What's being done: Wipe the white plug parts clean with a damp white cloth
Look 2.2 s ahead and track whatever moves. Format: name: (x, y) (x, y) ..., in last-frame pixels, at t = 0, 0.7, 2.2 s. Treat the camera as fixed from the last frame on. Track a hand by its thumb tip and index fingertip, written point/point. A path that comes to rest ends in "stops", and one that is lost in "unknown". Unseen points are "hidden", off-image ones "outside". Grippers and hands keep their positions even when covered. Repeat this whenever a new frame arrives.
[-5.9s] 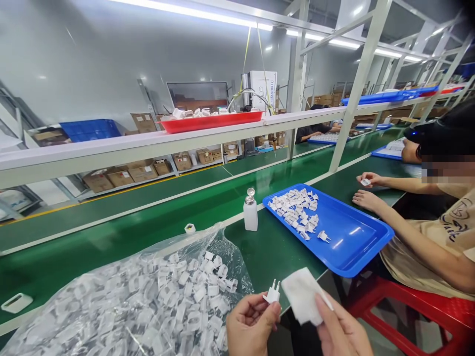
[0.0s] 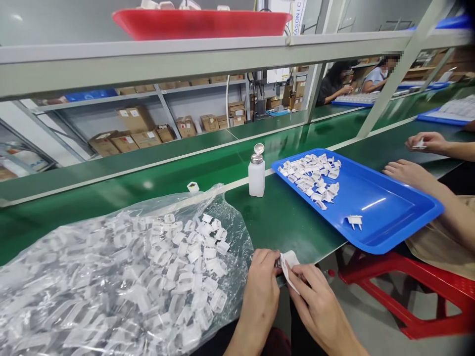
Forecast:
white cleaning cloth: (290, 268) (286, 260) (284, 223)
left hand: (273, 265)/(287, 259) (277, 274)/(285, 268) unknown
right hand: (293, 284)/(280, 264) (288, 265)/(288, 279) (288, 221)/(291, 236)

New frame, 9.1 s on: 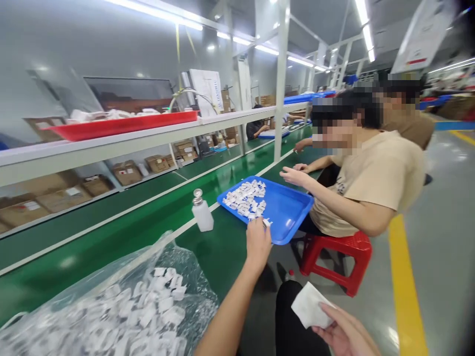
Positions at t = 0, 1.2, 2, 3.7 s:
white cleaning cloth: (312, 307) (251, 322) (255, 323) (249, 335)
left hand: (267, 229)/(269, 222) (241, 304)/(248, 312) (230, 307)/(234, 299) (242, 308)/(241, 302)
right hand: (323, 303)/(319, 305) (263, 319)/(256, 308) (270, 305)/(264, 311) (256, 320)/(260, 320)

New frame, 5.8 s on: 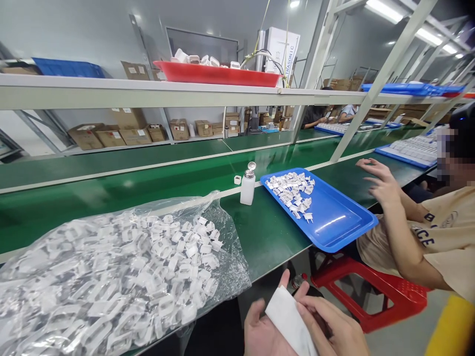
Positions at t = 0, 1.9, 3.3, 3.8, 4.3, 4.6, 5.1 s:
white cleaning cloth: (289, 320) (312, 325) (303, 309) (301, 297) (296, 308) (299, 312) (278, 269)
left hand: (265, 298)/(289, 271) (271, 293)/(299, 289) (289, 286)/(297, 294) (305, 296)/(314, 292) (293, 288)/(299, 293) (291, 291)/(290, 296) (266, 255)/(264, 251)
right hand: (301, 312)/(294, 304) (322, 316)/(312, 315) (326, 311)/(321, 316) (300, 305)/(299, 305) (315, 303)/(314, 287) (305, 302)/(298, 307) (286, 265)/(276, 259)

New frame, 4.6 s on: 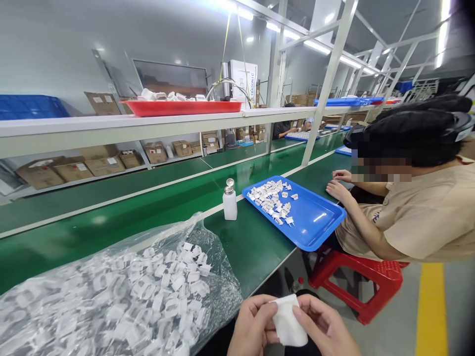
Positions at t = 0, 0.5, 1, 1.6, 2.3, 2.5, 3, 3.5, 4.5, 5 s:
white cleaning cloth: (289, 319) (266, 281) (250, 225) (252, 221) (257, 219) (258, 220) (257, 220) (259, 221) (257, 220) (256, 225)
white dispenser bottle with metal cap: (230, 204) (230, 204) (237, 205) (244, 206) (245, 200) (247, 201) (244, 200) (244, 201) (234, 201) (237, 206)
left hand: (278, 300)/(281, 306) (252, 270)/(251, 266) unknown
right hand: (292, 307)/(289, 315) (271, 275)/(264, 271) (252, 217)/(249, 222) (256, 215)/(252, 216) (263, 214)/(258, 212) (264, 214)/(258, 212) (264, 214)/(258, 212) (265, 214)/(259, 212) (263, 217)/(260, 215) (260, 222)/(258, 220)

